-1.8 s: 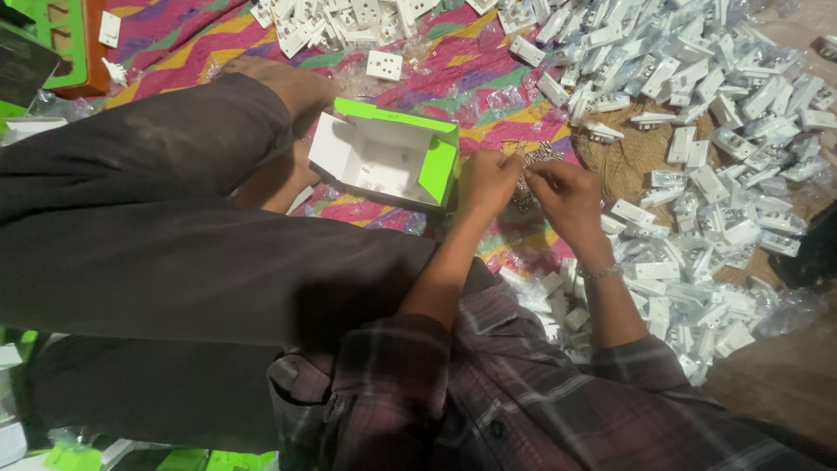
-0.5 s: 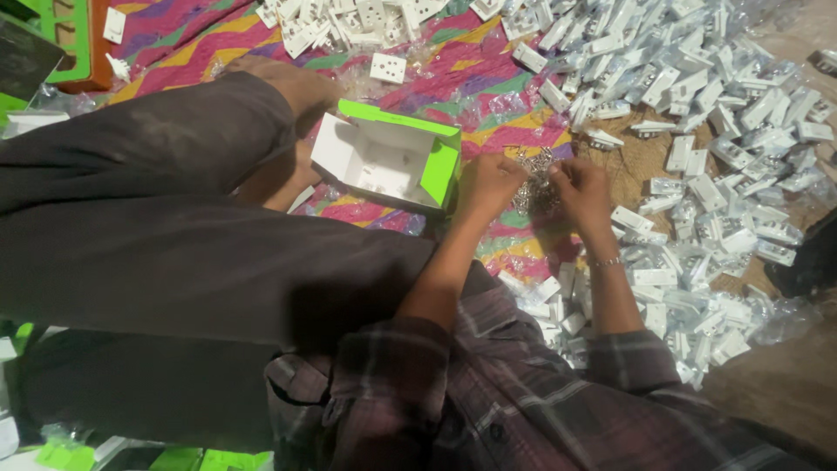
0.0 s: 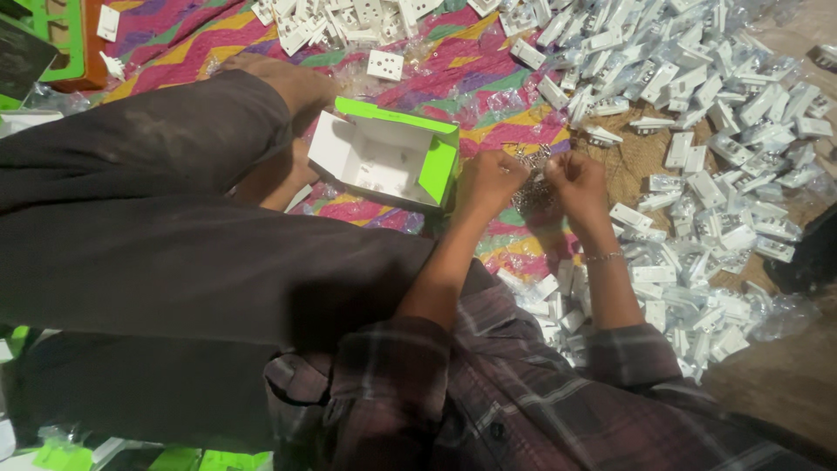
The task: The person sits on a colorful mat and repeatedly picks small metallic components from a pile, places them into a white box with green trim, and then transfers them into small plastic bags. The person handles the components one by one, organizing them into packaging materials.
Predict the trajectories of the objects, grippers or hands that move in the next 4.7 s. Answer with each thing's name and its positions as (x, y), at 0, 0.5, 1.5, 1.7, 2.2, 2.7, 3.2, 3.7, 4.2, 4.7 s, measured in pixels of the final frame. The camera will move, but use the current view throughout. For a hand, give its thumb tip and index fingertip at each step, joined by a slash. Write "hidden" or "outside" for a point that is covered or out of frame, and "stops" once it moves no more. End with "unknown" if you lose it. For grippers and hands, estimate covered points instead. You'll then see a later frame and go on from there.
small clear screw packet: hidden hidden hidden hidden (514, 173) (537, 162) (513, 146) (519, 151) (519, 155) hidden
left hand: (527, 170)/(519, 172) (537, 176)/(535, 176) (520, 142)/(518, 164) (485, 122)/(505, 141) (507, 138)/(514, 165) (532, 167)/(529, 174) (513, 141)/(507, 144) (515, 143)/(515, 140) (516, 153)/(515, 143) (508, 154)/(512, 141)
right hand: (548, 163)/(547, 170) (545, 173)/(545, 175) (580, 156)/(573, 163) (502, 267)/(490, 247) (517, 182)/(517, 165) (548, 149)/(543, 167) (530, 169)/(524, 151) (520, 168)/(512, 158) (514, 162)/(506, 153) (569, 134)/(558, 125)

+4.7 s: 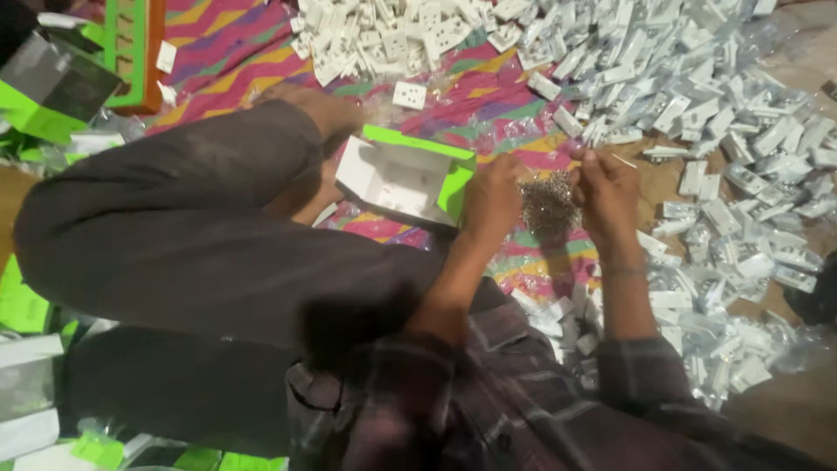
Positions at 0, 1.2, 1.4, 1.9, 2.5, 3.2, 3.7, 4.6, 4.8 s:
small clear screw packet: hidden hidden hidden hidden hidden (522, 184) (538, 182) (545, 176) (544, 178)
left hand: (518, 178)/(521, 167) (533, 155)/(528, 155) (524, 149)/(524, 152) (534, 160)/(528, 175) (534, 162)/(531, 174) (516, 155)/(524, 168) (535, 189)/(542, 156) (541, 174)/(537, 170) (540, 175)/(536, 173)
right hand: (577, 161)/(567, 152) (515, 288)/(496, 245) (534, 201)/(535, 196) (527, 219)/(526, 200) (570, 203)/(570, 211) (524, 196)/(528, 205) (545, 186)/(548, 184) (550, 177)/(553, 177) (549, 179)/(545, 180)

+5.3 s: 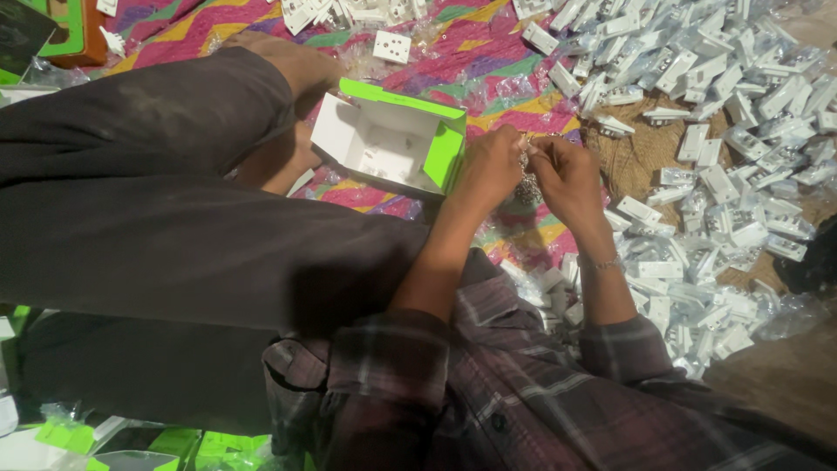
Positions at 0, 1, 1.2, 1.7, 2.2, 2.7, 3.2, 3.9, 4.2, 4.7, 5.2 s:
small clear screw packet: hidden hidden hidden hidden hidden hidden hidden (524, 151) (540, 162) (518, 154) (507, 147)
left hand: (520, 142)/(516, 142) (512, 126)/(508, 124) (519, 122)/(515, 127) (537, 149)/(543, 138) (526, 127)/(528, 123) (517, 148)/(511, 150) (513, 134)/(509, 124) (528, 152)/(524, 143) (536, 158)/(530, 152) (534, 151)/(525, 150) (517, 143)/(520, 132)
right hand: (533, 150)/(529, 152) (538, 159)/(531, 138) (529, 157)/(522, 141) (519, 141)/(511, 132) (545, 122)/(522, 109) (516, 113)/(514, 117) (474, 237)/(466, 213) (528, 163)/(525, 154) (546, 157)/(541, 165) (554, 160)/(566, 177) (553, 160)/(553, 155)

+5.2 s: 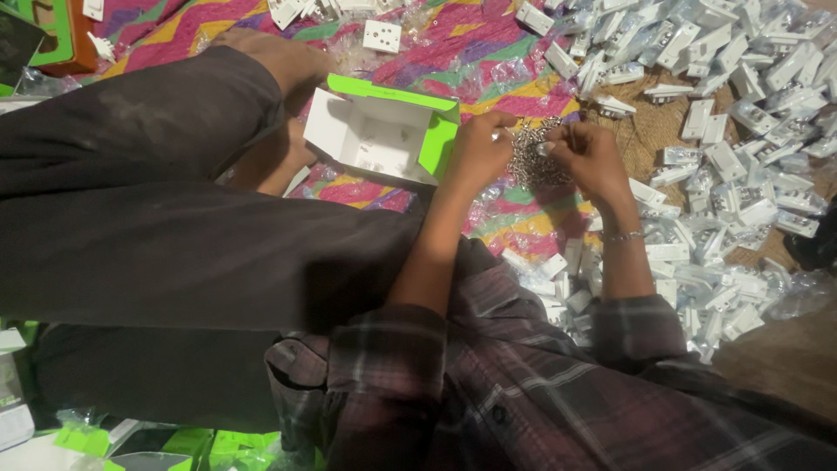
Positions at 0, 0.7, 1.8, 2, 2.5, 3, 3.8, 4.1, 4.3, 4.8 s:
small clear screw packet: (500, 136) (515, 126) (517, 129) (518, 132) (521, 128) (523, 124) hidden hidden hidden hidden
left hand: (510, 132)/(513, 119) (505, 134)/(519, 85) (508, 122)/(507, 119) (517, 115)/(517, 119) (527, 144)/(545, 125) (524, 119)/(517, 113) (519, 109)/(521, 102) (514, 104)/(511, 95) (521, 118)/(516, 116) (525, 112)/(516, 117)
right hand: (549, 147)/(549, 142) (524, 132)/(522, 127) (540, 130)/(521, 140) (526, 143)/(518, 133) (535, 132)/(531, 117) (547, 111)/(518, 101) (531, 137)/(529, 125) (517, 149)/(515, 144) (529, 126)/(529, 121) (552, 147)/(553, 142)

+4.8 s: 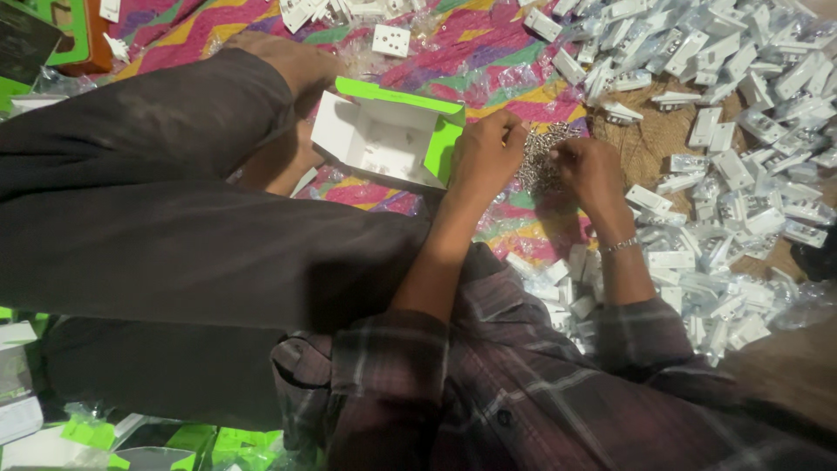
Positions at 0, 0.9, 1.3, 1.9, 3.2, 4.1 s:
white cardboard box with green flaps: (387, 133) (387, 133) (373, 134) (456, 148) (467, 174) (477, 146)
bunch of small clear screw packets: (383, 157) (383, 157) hidden hidden hidden (478, 173)
left hand: (526, 123)/(518, 126) (527, 107)/(522, 104) (583, 164)/(581, 136) (355, 86)/(365, 75) (482, 170)/(455, 122) (455, 120)/(443, 82)
right hand: (554, 156)/(556, 152) (505, 231)/(502, 223) (377, 168)/(367, 151) (473, 185)/(487, 165) (437, 204)/(433, 195) (458, 152)/(456, 160)

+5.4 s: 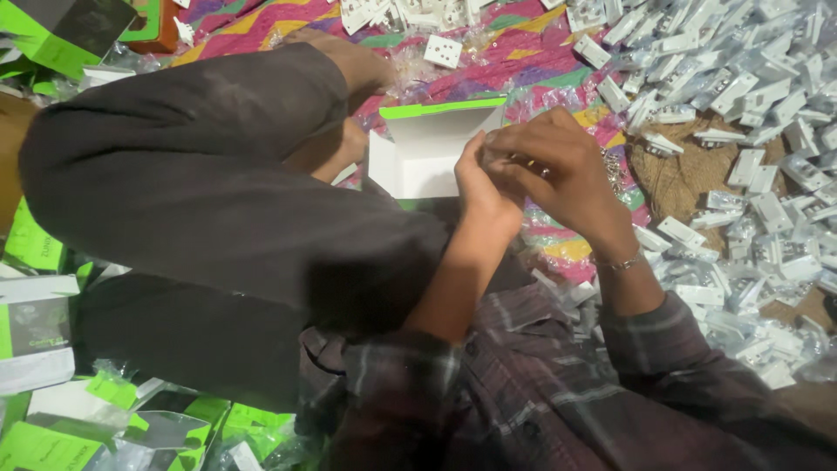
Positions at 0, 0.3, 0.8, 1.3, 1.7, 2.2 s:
bunch of small clear screw packets: (521, 165) (519, 177) (547, 157) (547, 158) hidden hidden
small orange-handled cutter: hidden hidden (609, 197) (592, 211) hidden hidden
left hand: (478, 133)/(501, 131) (528, 146)/(532, 130) (578, 149)/(578, 150) (579, 150)/(578, 157) (589, 160)/(586, 168) (577, 147)/(566, 159)
right hand: (498, 169)/(495, 146) (554, 139)/(559, 121) (603, 142)/(605, 137) (590, 148)/(589, 151) (591, 168)/(599, 167) (612, 139)/(604, 137)

